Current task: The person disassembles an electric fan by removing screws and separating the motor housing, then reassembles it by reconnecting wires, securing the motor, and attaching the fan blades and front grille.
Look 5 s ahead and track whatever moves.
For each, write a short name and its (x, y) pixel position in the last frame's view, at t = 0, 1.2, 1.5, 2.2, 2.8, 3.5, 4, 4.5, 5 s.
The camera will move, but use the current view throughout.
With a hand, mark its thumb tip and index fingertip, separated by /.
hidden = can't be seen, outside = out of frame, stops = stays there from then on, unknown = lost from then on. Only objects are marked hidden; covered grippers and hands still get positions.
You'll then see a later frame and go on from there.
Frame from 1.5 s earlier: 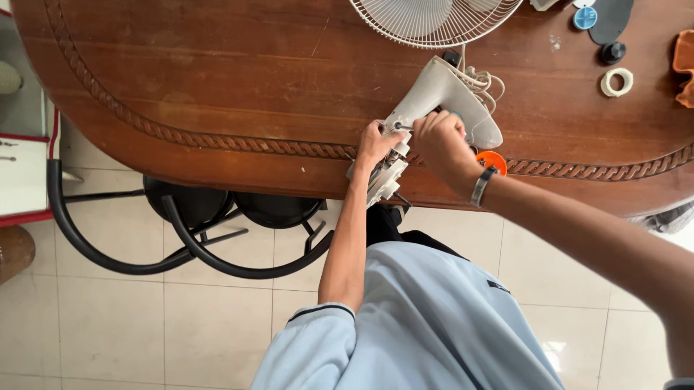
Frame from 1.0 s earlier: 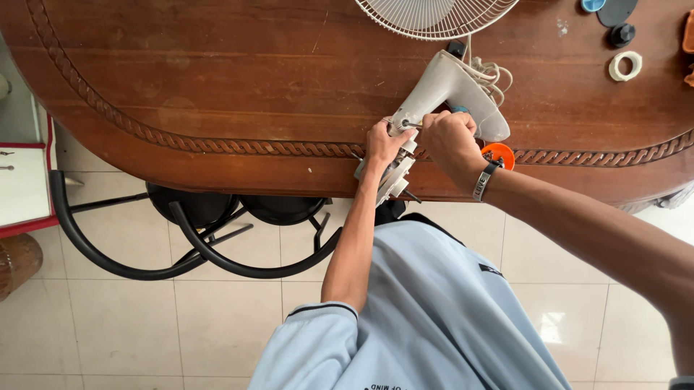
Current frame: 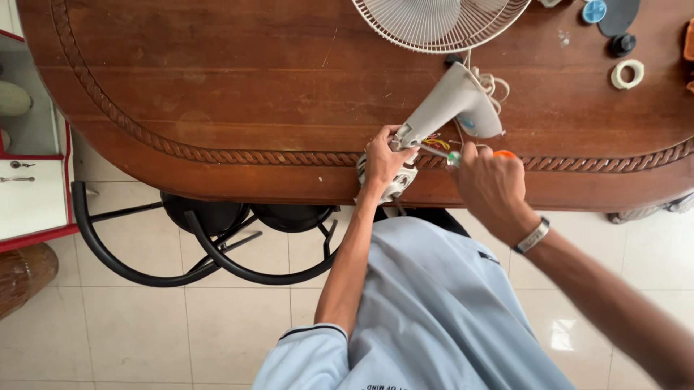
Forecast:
white fan stand with motor: (434, 112) (431, 111) (424, 113) (421, 115) (422, 116) (422, 122) (428, 103) (451, 80) (454, 82)
green-handled screwdriver: (446, 156) (444, 171) (444, 170) (444, 165) (568, 138) (570, 127) stops
left hand: (418, 149)/(404, 130) (414, 143)/(400, 125) (410, 141)/(390, 129) (409, 143)/(389, 131) (412, 145)/(390, 132) (385, 185)/(358, 165) (378, 170)/(369, 151) (385, 130)/(379, 131) (382, 112)/(375, 118)
right hand: (450, 168)/(475, 168) (439, 187)/(444, 193) (432, 184)/(455, 199) (431, 190)/(451, 193) (547, 150)/(558, 152) (516, 137)/(533, 124) (471, 103)/(484, 87) (496, 82)/(504, 76) (496, 88)/(504, 80)

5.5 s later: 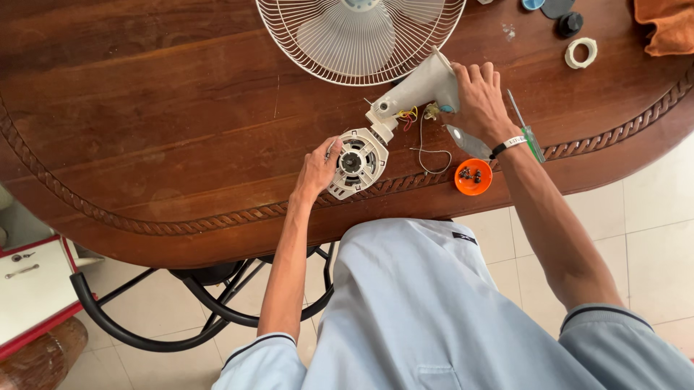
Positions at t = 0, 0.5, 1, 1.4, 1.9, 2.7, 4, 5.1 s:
white fan stand with motor: (407, 93) (409, 95) (401, 102) (394, 106) (396, 109) (391, 109) (394, 108) (395, 115)
left hand: (338, 142)/(337, 138) (336, 139)/(334, 134) (322, 133)/(312, 137) (320, 138)/(309, 142) (319, 143)/(312, 145) (327, 144)/(321, 150) (341, 168)/(329, 151) (379, 139)/(372, 116)
right hand: (444, 120)/(455, 65) (442, 127)/(460, 70) (427, 131)/(449, 89) (428, 122)/(443, 92) (428, 157)/(468, 125) (427, 144)/(456, 113) (431, 140)/(458, 117) (393, 139)/(393, 134)

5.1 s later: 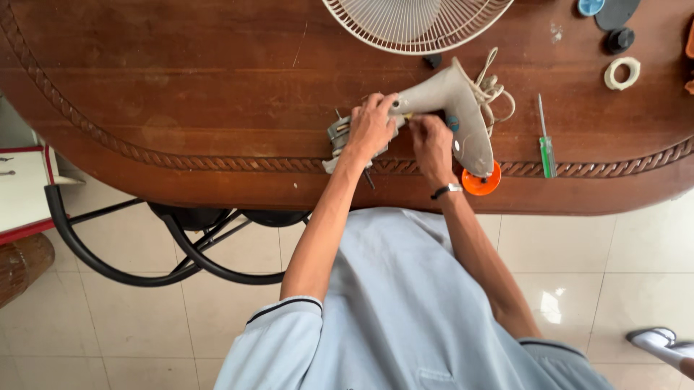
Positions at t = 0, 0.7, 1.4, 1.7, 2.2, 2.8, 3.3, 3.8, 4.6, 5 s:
right hand: (412, 123)/(414, 117) (405, 122)/(410, 121) (402, 123)/(405, 129) (404, 123)/(404, 128) (404, 128)/(406, 129) (409, 132)/(406, 131) (405, 125)/(406, 123) (403, 123)/(409, 124) (404, 123)/(421, 122) (396, 126)/(408, 125)

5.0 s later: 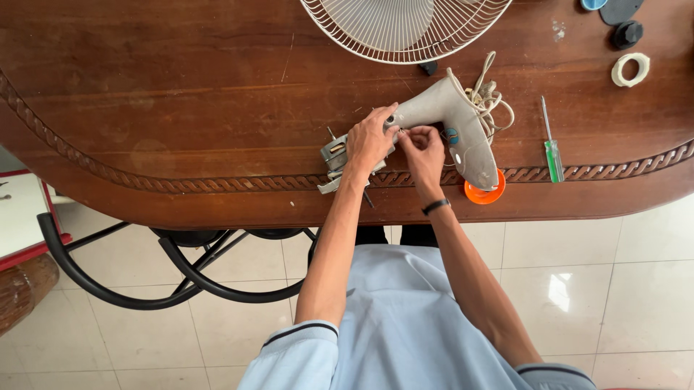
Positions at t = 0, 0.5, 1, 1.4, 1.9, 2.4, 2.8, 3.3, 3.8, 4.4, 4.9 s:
white fan stand with motor: (416, 110) (417, 112) (418, 108) (418, 108) (418, 109) (418, 109) (417, 109) (417, 112) (416, 114) (414, 109) (404, 102)
green-handled screwdriver: (550, 140) (550, 140) (550, 140) (550, 140) (550, 140) (550, 140) (550, 140) (550, 140) (550, 140) (550, 140) (544, 125)
right hand: (399, 133)/(411, 132) (405, 135)/(406, 130) (405, 131)/(412, 128) (404, 137)/(405, 133) (403, 134)/(406, 133) (405, 130)/(412, 130) (404, 141)/(411, 135) (406, 136)/(408, 131) (403, 137)/(404, 134) (407, 170)/(409, 152) (538, 151)/(565, 144)

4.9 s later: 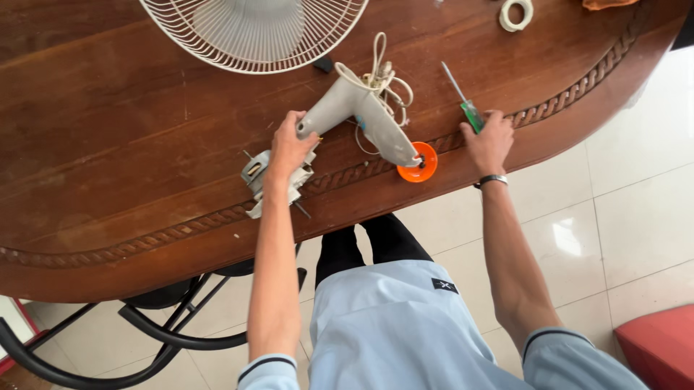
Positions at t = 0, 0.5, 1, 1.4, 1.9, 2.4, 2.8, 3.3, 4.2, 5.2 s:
green-handled screwdriver: (465, 102) (444, 132) (351, 170) (351, 165) (344, 160) (344, 162) (358, 172) (336, 134) (335, 108) (339, 114)
right hand: (467, 128)/(488, 116) (462, 161)/(465, 142) (366, 182)/(364, 164) (366, 178)/(366, 164) (358, 167)/(361, 162) (356, 169)/(359, 161) (373, 191)/(373, 176) (325, 158)/(335, 157) (317, 140)/(332, 134) (317, 143)/(332, 140)

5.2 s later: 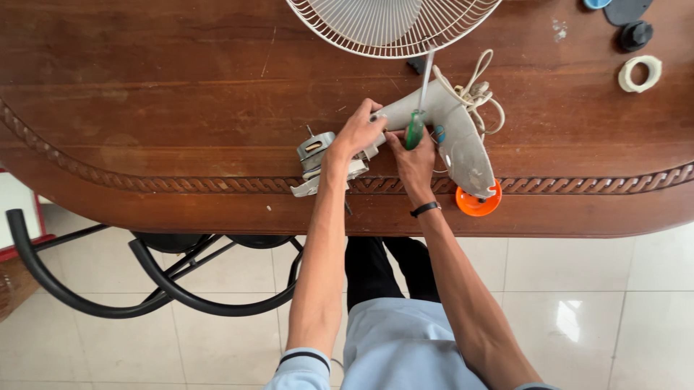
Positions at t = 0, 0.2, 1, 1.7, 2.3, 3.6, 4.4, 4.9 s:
green-handled screwdriver: (420, 110) (422, 107) (430, 120) (418, 106) (409, 128) (418, 178) (413, 169) (403, 160)
right hand: (388, 134)/(404, 135) (387, 133)/(402, 131) (392, 134)/(408, 144) (388, 135)/(403, 132) (392, 152)/(401, 155) (426, 194)/(429, 182) (418, 189)/(424, 168) (404, 177)/(411, 171)

